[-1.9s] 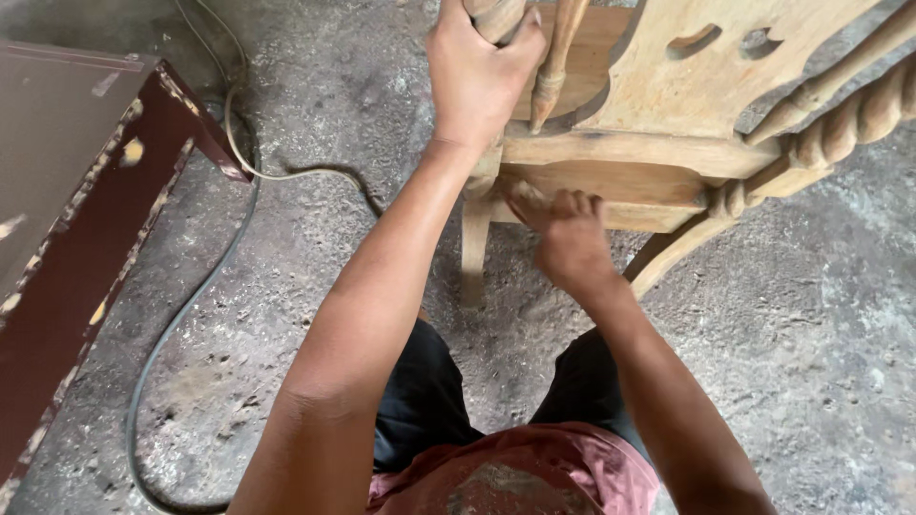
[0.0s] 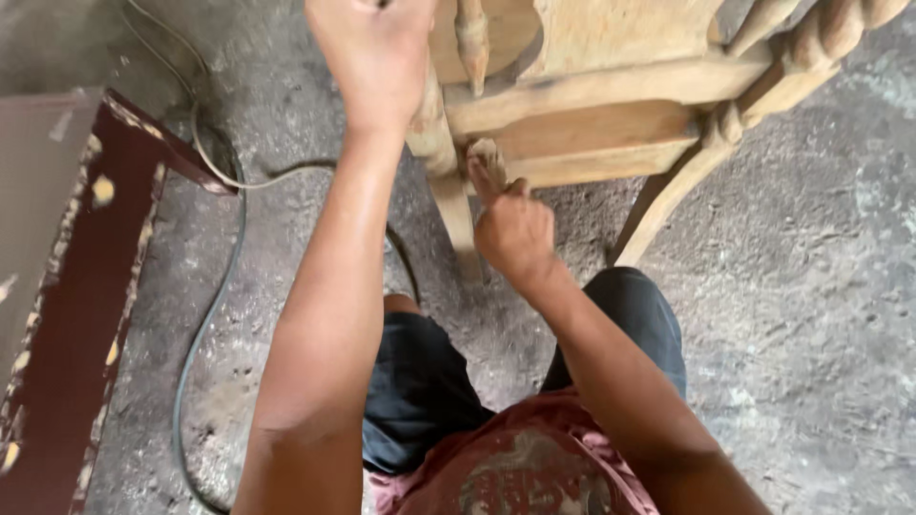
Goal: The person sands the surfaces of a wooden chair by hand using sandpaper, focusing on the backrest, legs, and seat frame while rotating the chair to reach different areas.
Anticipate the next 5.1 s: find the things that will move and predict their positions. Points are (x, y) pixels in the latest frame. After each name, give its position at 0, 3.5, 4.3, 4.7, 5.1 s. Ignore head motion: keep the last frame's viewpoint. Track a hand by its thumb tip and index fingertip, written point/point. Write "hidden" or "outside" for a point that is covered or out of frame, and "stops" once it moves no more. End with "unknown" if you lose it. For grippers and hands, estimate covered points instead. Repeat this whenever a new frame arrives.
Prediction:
folded reddish sandpaper: (485, 162) (485, 162) (483, 163) (477, 174) (523, 261)
right hand: (496, 201)/(470, 153) (525, 206)/(507, 176) (498, 221)/(504, 222) (497, 214)/(494, 188) (540, 281)/(539, 236)

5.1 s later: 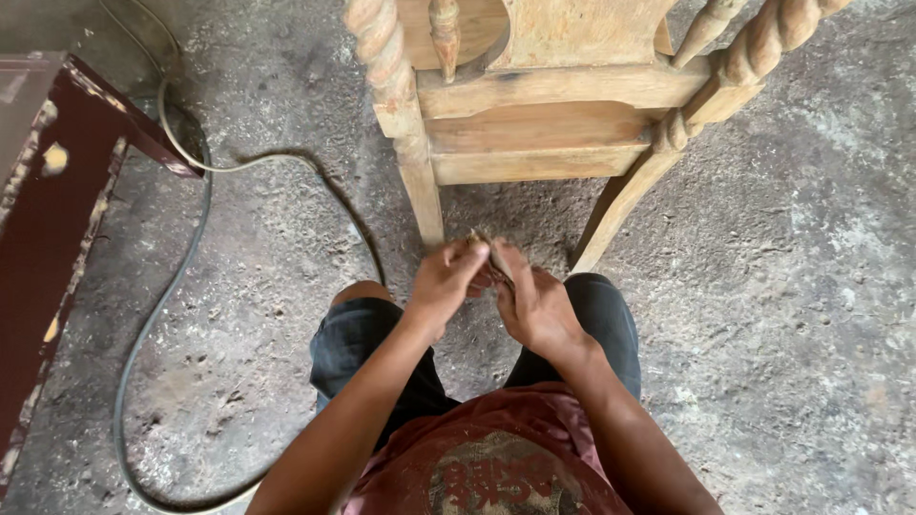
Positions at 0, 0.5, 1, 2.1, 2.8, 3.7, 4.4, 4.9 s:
unpainted carved wooden chair: (551, 87) (551, 87) (569, 103) (579, 114) (583, 107) (573, 108) (565, 118) (563, 106)
folded reddish sandpaper: (490, 260) (513, 248) (633, 141) (629, 159) (625, 136) (630, 140) (623, 149) (639, 142)
left hand: (479, 246)/(481, 251) (512, 235)/(522, 244) (542, 170)/(518, 117) (554, 181)/(523, 124) (556, 177)/(525, 132) (552, 177)/(517, 120) (550, 181)/(518, 118) (549, 172)/(524, 118)
right hand: (505, 280)/(505, 235) (524, 288)/(523, 245) (643, 164)/(650, 126) (639, 176)/(642, 129) (635, 158)/(635, 115) (638, 171)/(649, 153) (622, 162)/(632, 133) (631, 166)/(636, 143)

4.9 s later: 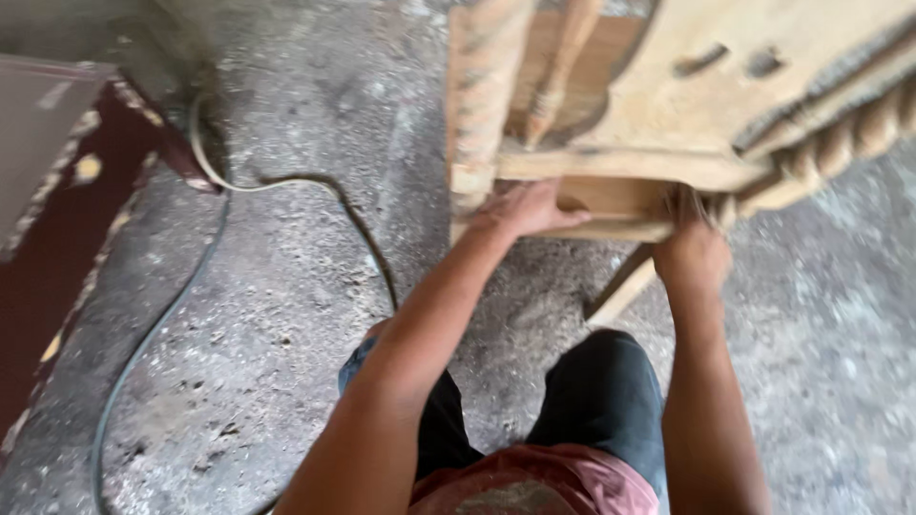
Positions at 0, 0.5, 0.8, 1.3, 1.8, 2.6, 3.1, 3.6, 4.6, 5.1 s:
unpainted carved wooden chair: (615, 164) (624, 171) (615, 166) (614, 164) (581, 166) hidden hidden (603, 164) stops
folded reddish sandpaper: (680, 205) (685, 243) (683, 219) (659, 205) (475, 293) (519, 205) (492, 192) (491, 201) (492, 197) (492, 190)
left hand: (593, 226)/(568, 168) (594, 229)/(568, 158) (591, 230)/(561, 165) (547, 224)/(553, 185) (439, 303)/(433, 287) unknown
right hand: (670, 227)/(677, 205) (698, 260)/(699, 219) (681, 242)/(695, 204) (651, 239)/(651, 239) (481, 308)/(472, 285) (516, 205)/(519, 193) (490, 240)/(488, 181) (500, 238)/(477, 193) (509, 237)/(481, 189) (511, 232)/(482, 187)

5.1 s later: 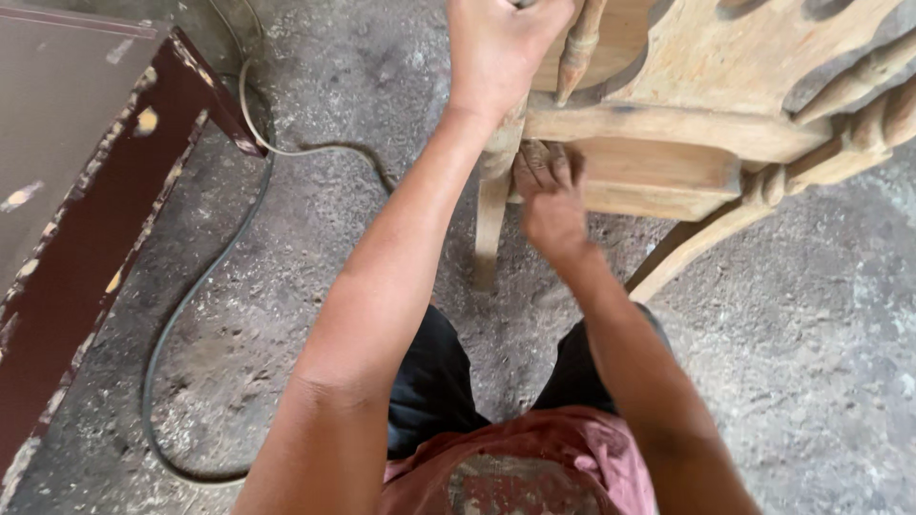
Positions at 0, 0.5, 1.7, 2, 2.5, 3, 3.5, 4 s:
folded reddish sandpaper: (532, 159) (535, 154) (526, 188) (534, 183) (519, 194) (539, 171) (507, 191) (478, 218)
left hand: outside/(536, 15) outside outside/(525, 25) outside/(523, 24) outside/(537, 22) outside/(540, 9) outside outside
right hand: (549, 202)/(523, 155) (547, 214)/(524, 167) (509, 210)/(529, 177) (529, 191)/(531, 178) (519, 189)/(515, 170) (520, 173)/(518, 158) (501, 192)/(498, 181) (485, 204)/(484, 202)

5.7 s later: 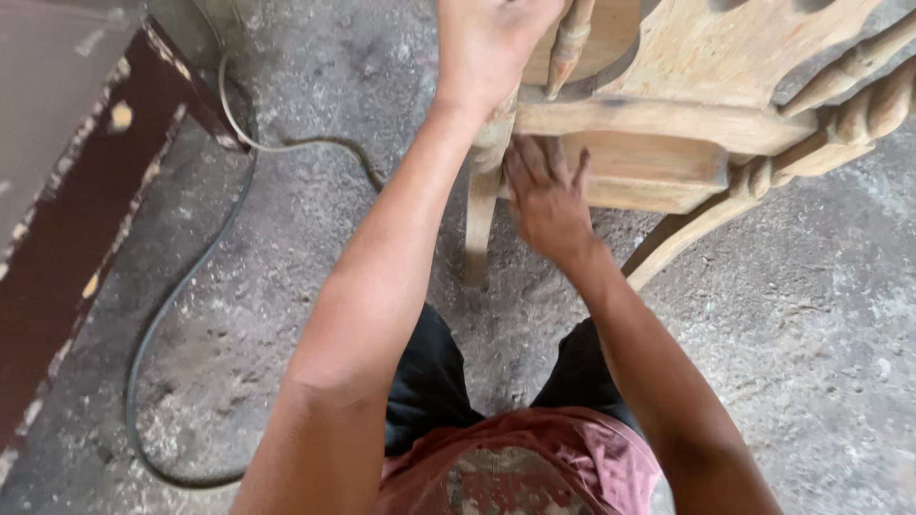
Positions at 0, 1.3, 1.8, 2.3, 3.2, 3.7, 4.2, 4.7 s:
folded reddish sandpaper: (510, 175) (506, 178) (510, 194) (519, 256) (511, 274) (499, 281) (500, 276) (484, 282)
left hand: outside outside/(519, 12) outside/(522, 16) (534, 15)/(504, 35) (512, 288)/(513, 265) (509, 291)/(509, 266) (494, 282)/(488, 288) (487, 295)/(479, 270)
right hand: (520, 199)/(513, 157) (512, 197)/(505, 163) (519, 218)/(503, 187) (530, 247)/(525, 236) (516, 265)/(515, 233) (501, 277)/(503, 255) (511, 262)/(511, 249) (486, 273)/(490, 257)

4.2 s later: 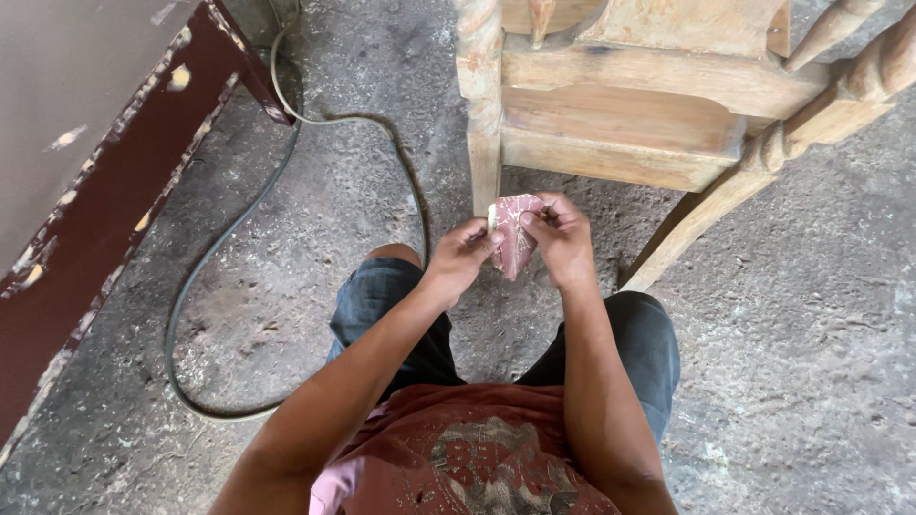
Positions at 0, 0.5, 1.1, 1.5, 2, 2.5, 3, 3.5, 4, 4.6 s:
unpainted carved wooden chair: (647, 73) (647, 73) (647, 73) (667, 59) outside outside outside outside outside outside
folded reddish sandpaper: (512, 232) (495, 234) (573, 223) (599, 236) (561, 176) (512, 134) (513, 60) (517, 102) (670, 118) (695, 57)
left hand: (507, 237)/(501, 244) (495, 246)/(491, 222) (508, 163)/(455, 91) (536, 36)/(517, 18) outside outside outside outside outside outside
right hand: (524, 218)/(526, 205) (498, 226)/(504, 210) (582, 207)/(584, 187) (597, 227)/(610, 209) (551, 167)/(558, 163) (518, 141)/(508, 127) (515, 75)/(511, 64) (518, 81)/(512, 75) (675, 108)/(664, 116) (699, 69)/(697, 49)

